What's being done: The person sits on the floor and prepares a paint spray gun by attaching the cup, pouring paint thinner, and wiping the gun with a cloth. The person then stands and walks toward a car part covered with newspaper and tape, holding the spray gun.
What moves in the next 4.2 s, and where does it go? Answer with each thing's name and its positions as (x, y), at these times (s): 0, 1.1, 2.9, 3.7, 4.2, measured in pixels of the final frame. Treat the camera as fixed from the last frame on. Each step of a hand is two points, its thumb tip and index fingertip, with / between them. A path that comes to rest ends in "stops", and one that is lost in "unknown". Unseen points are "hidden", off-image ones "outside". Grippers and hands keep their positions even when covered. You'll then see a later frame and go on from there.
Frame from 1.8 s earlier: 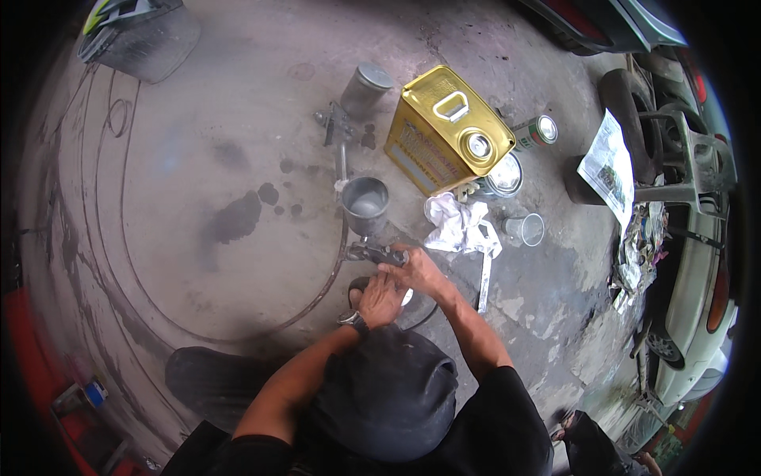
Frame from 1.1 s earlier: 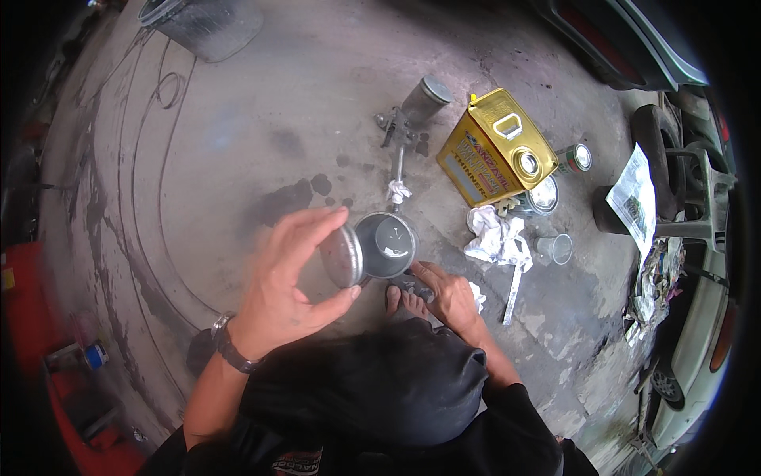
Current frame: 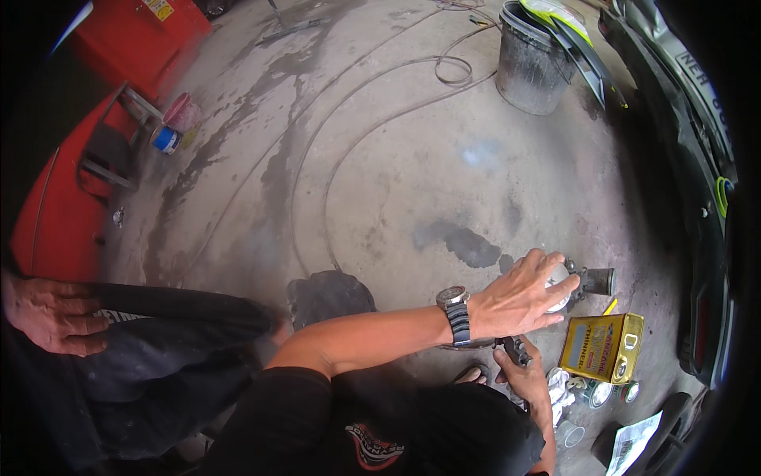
metal spray gun with cup: (526, 333) hidden hidden outside outside
round metal cup lid: (555, 287) hidden hidden hidden outside
long reddish air hose: (331, 244) (195, 282) outside outside outside
left hand: (552, 318)/(573, 280) (252, 195)/(270, 202) (177, 35)/(172, 45) outside outside

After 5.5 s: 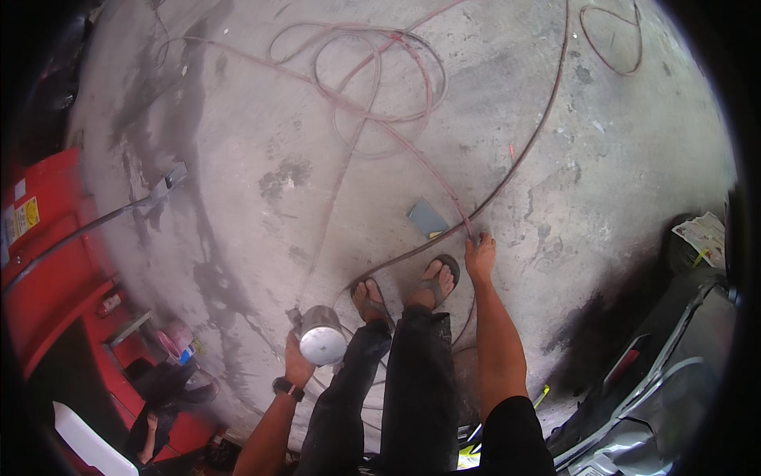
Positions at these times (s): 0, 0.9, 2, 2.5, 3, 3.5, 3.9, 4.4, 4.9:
metal spray gun with cup: (312, 326) (349, 262) (465, 242) hidden hidden hidden hidden hidden hidden
round metal cup lid: (322, 345) (361, 253) (505, 248) hidden hidden hidden hidden hidden hidden
long reddish air hose: (458, 208) (443, 251) (383, 231) (299, 314) (279, 64) hidden hidden hidden hidden
left hand: (321, 347)/(302, 328) (344, 280)/(340, 274) (368, 248)/(391, 260) (292, 321)/(288, 313) (305, 246)/(315, 225) outside outside unknown
right hand: (469, 242)/(479, 237) (439, 276)/(443, 277) (429, 258)/(435, 254) unknown

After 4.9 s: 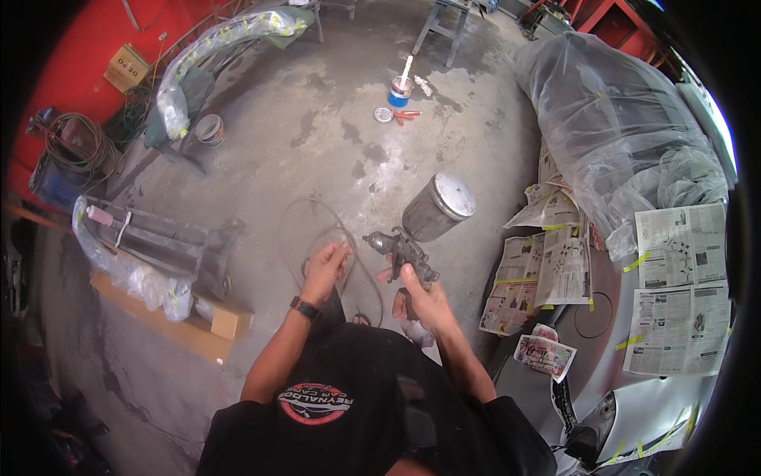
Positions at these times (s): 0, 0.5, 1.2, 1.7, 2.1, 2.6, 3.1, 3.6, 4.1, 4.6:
metal spray gun with cup: (414, 238) (369, 77) (339, 12) outside outside outside outside outside outside outside
round metal cup lid: (454, 195) (395, 47) (340, 0) outside outside outside outside outside outside outside
long reddish air hose: (348, 250) (306, 120) (372, 49) (406, 20) (344, 37) (370, 17) hidden hidden hidden hidden
left hand: (342, 246)/(349, 255) (291, 115)/(301, 121) (334, 10)/(326, 10) outside outside outside outside outside outside outside
right hand: (408, 262)/(390, 270) (375, 81)/(356, 107) (332, 19)/(340, 18) (331, 2)/outside (325, 103)/(324, 113) (357, 69)/(362, 78) outside outside outside outside

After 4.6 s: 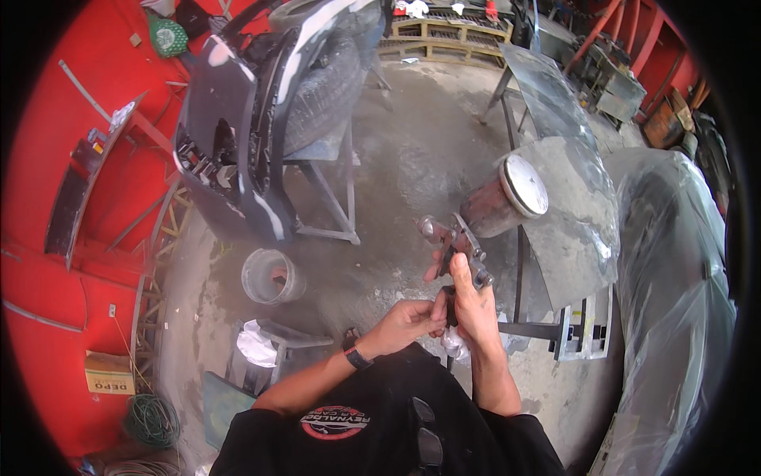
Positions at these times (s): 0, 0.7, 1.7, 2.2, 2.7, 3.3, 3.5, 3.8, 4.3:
metal spray gun with cup: (472, 234) (484, 245) (486, 255) (493, 258) (492, 242) (447, 112) (435, 61) (438, 17) (439, 15)
round metal cup lid: (526, 186) (538, 206) (519, 211) (530, 220) (518, 196) (464, 65) (460, 17) outside outside
long reddish air hose: hidden hidden (447, 381) (452, 374) (466, 320) (481, 223) (465, 157) (461, 83) (475, 67)
left hand: (439, 322)/(441, 324) (446, 332)/(449, 335) (429, 341)/(439, 329) (438, 333)/(446, 323) (486, 258)/(491, 245) (422, 130)/(416, 102) (395, 122)/(389, 103) (391, 202)/(397, 193) (321, 30)/outside
right hand: (459, 255)/(438, 260) (468, 257)/(452, 269) (464, 263)/(460, 269) (471, 265)/(462, 274) (467, 262)/(463, 273) (438, 129)/(434, 147) (441, 69)/(424, 95) (443, 20)/(426, 44) (446, 16)/(429, 33)

